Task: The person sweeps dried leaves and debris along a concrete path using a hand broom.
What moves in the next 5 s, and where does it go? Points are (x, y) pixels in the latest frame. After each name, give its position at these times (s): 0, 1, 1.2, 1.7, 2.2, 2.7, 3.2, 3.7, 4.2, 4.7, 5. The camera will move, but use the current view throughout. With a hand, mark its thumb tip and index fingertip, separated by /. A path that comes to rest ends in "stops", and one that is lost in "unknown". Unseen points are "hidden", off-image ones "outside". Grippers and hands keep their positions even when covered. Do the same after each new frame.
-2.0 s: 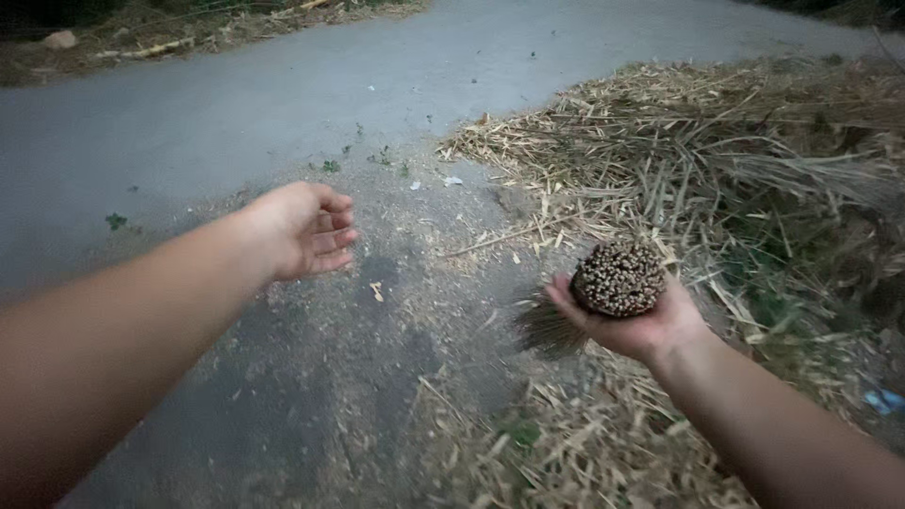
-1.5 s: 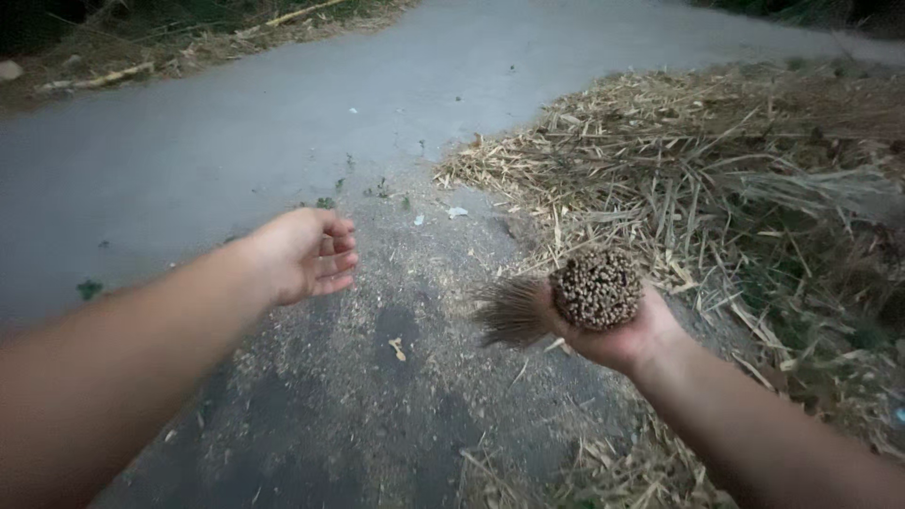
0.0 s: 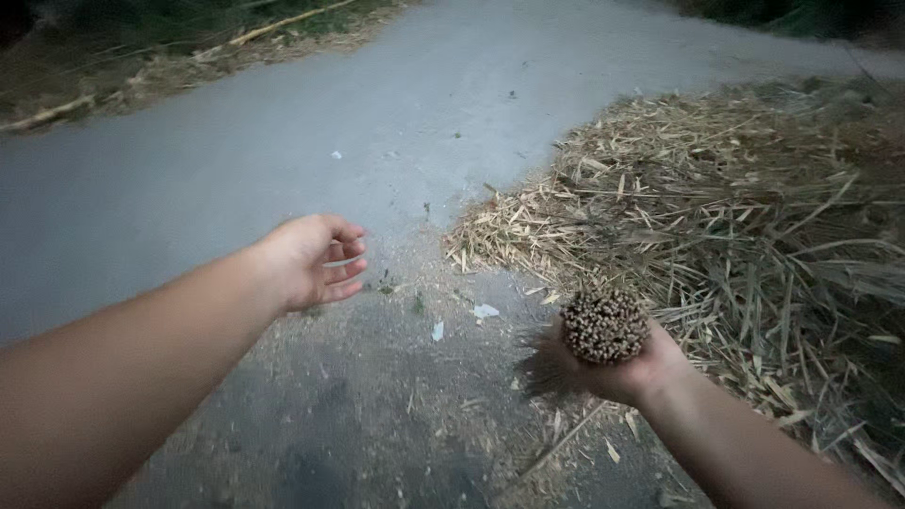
hand broom of bundled sticks: (594, 334) (489, 151) (477, 128) (444, 89) (435, 70) (431, 57) (431, 49) (453, 61) (456, 45) (472, 45) (486, 52)
left hand: (352, 235)/(359, 236) (360, 97)/(363, 102) (354, 84)/(357, 88) (339, 46)/(342, 49) (342, 37)/(342, 39) (354, 25)/(354, 27) (368, 22)/(369, 25) (399, 25)/(399, 26) (424, 20)/(425, 22) (451, 19)/(451, 20) (473, 23)/(473, 25)
right hand: (614, 317)/(583, 309) (500, 140)/(480, 141) (492, 116)/(467, 115) (456, 77)/(439, 79) (449, 61)/(433, 74) (438, 50)/(426, 49) (437, 43)/(426, 40) (463, 55)/(453, 56) (460, 37)/(453, 42) (477, 42)/(473, 39) (491, 48)/(487, 48)

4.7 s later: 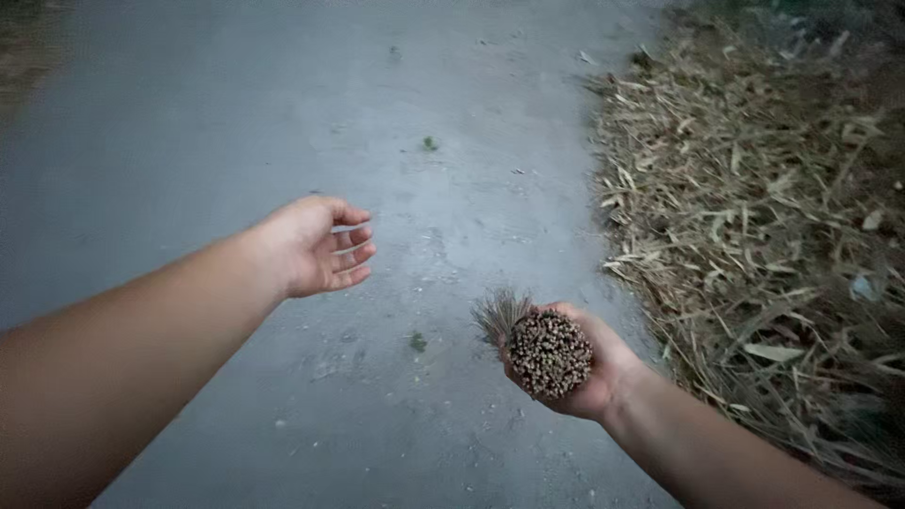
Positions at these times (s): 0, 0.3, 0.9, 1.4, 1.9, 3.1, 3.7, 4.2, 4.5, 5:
hand broom of bundled sticks: (537, 345) (562, 305) (734, 239) (563, 176) (596, 205) (625, 126) (466, 146) (537, 108) (484, 93) (593, 103)
left hand: (361, 217)/(359, 219) (431, 175)/(432, 178) (539, 120)/(532, 125) (475, 87)/(472, 92) (436, 72)/(436, 79) (462, 38)/(460, 44) (408, 36)/(405, 39) (396, 18)/(399, 25) (408, 15)/(410, 19) (462, 1)/(463, 7)
right hand: (545, 310)/(527, 312) (563, 277)/(557, 287) (776, 220)/(734, 216) (576, 159)/(556, 156) (633, 190)/(610, 196) (613, 114)/(604, 130) (470, 133)/(465, 138) (533, 93)/(526, 110) (491, 79)/(482, 90) (612, 90)/(596, 93)

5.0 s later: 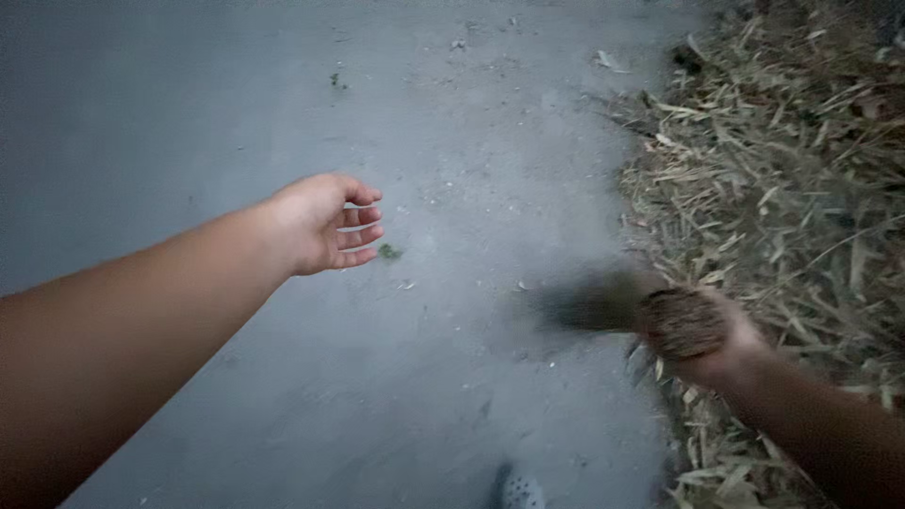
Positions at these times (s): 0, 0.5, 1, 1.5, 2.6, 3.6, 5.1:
hand broom of bundled sticks: (653, 315) (604, 266) (622, 249) (546, 176) (592, 72) (580, 21) outside
left hand: (369, 198)/(376, 200) (404, 145)/(410, 153) (384, 79)/(386, 85) (394, 44)/(399, 47) outside outside outside
right hand: (692, 298)/(659, 294) (623, 249)/(599, 247) (668, 231)/(631, 234) (561, 156)/(542, 163) (622, 53)/(601, 57) (597, 1)/(580, 13) outside

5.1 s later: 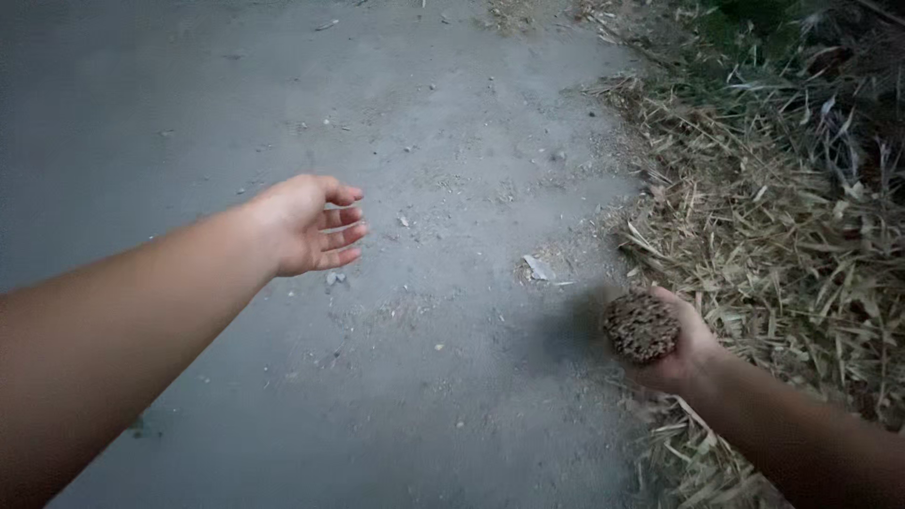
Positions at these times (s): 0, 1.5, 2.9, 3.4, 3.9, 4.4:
hand broom of bundled sticks: (628, 327) (583, 158) (583, 89) (545, 23) (553, 41) outside
left hand: (349, 198)/(356, 200) (419, 53)/(423, 58) outside outside outside outside
right hand: (657, 296)/(618, 309) (601, 143)/(575, 154) (603, 69)/(588, 85) (556, 6)/(542, 16) (562, 26)/(552, 34) outside

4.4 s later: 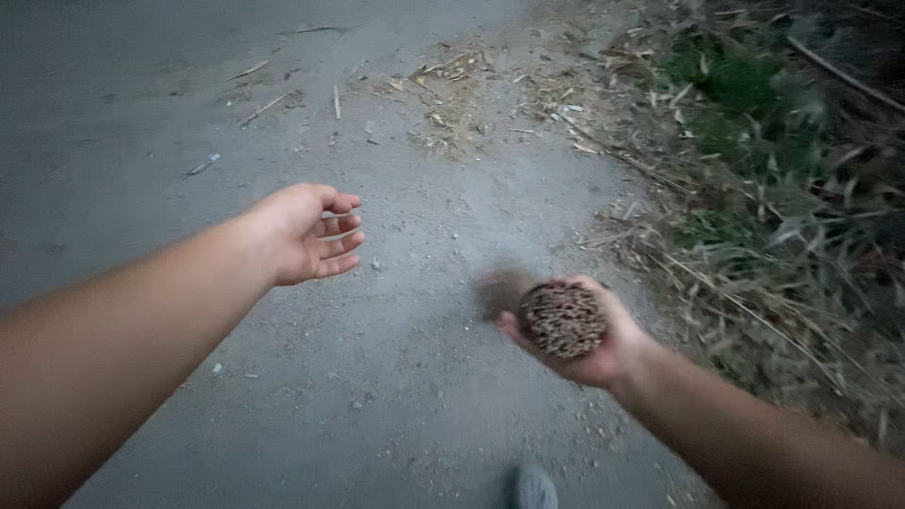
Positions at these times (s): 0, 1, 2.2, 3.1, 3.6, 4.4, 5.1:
hand broom of bundled sticks: (546, 311) (562, 175) (476, 109) (412, 55) (405, 28) (433, 18) (358, 40)
left hand: (347, 208)/(354, 206) (398, 99)/(400, 100) (380, 16)/(384, 21) outside outside outside outside
right hand: (559, 292)/(535, 301) (571, 156)/(558, 165) (483, 93)/(480, 98) (422, 34)/(416, 47) (406, 8)/(401, 25) outside/(431, 11) (362, 26)/(358, 35)

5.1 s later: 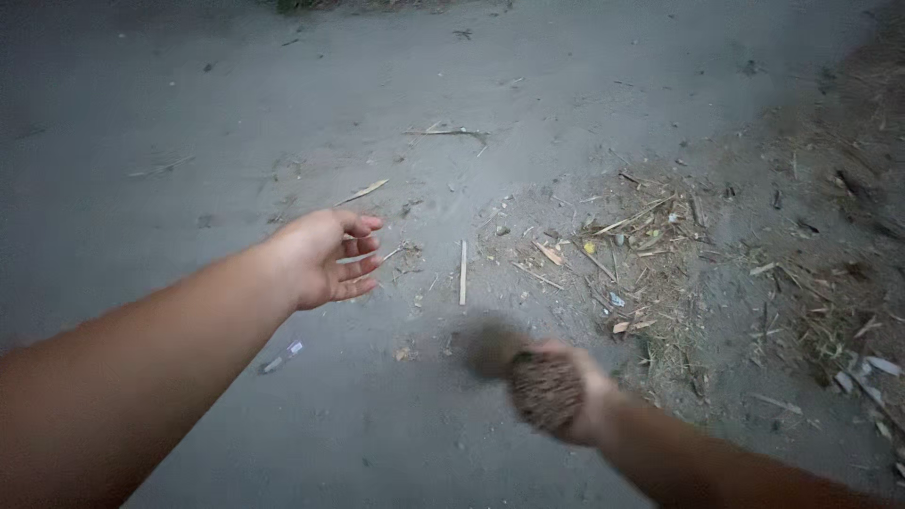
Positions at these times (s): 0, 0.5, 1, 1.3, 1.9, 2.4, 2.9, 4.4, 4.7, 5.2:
hand broom of bundled sticks: (526, 373) (583, 297) (385, 365) (525, 323) (367, 316) (532, 230) (308, 231) (690, 231) (699, 179) (638, 199)
left hand: (366, 234)/(378, 227) (317, 211)/(335, 210) (215, 229)/(230, 227) (213, 229)/(234, 226) (258, 193)/(275, 190) (285, 169)/(298, 171) (229, 143)/(246, 143) (502, 77)/(511, 81) (533, 61)/(541, 65) (562, 37)/(571, 44)
right hand: (538, 343)/(528, 355) (587, 278)/(569, 286) (405, 337)/(387, 350) (535, 301)/(518, 315) (388, 291)/(377, 305) (529, 208)/(516, 226) (322, 210)/(312, 220) (720, 215)/(701, 220) (703, 163)/(689, 178) (679, 193)/(650, 200)

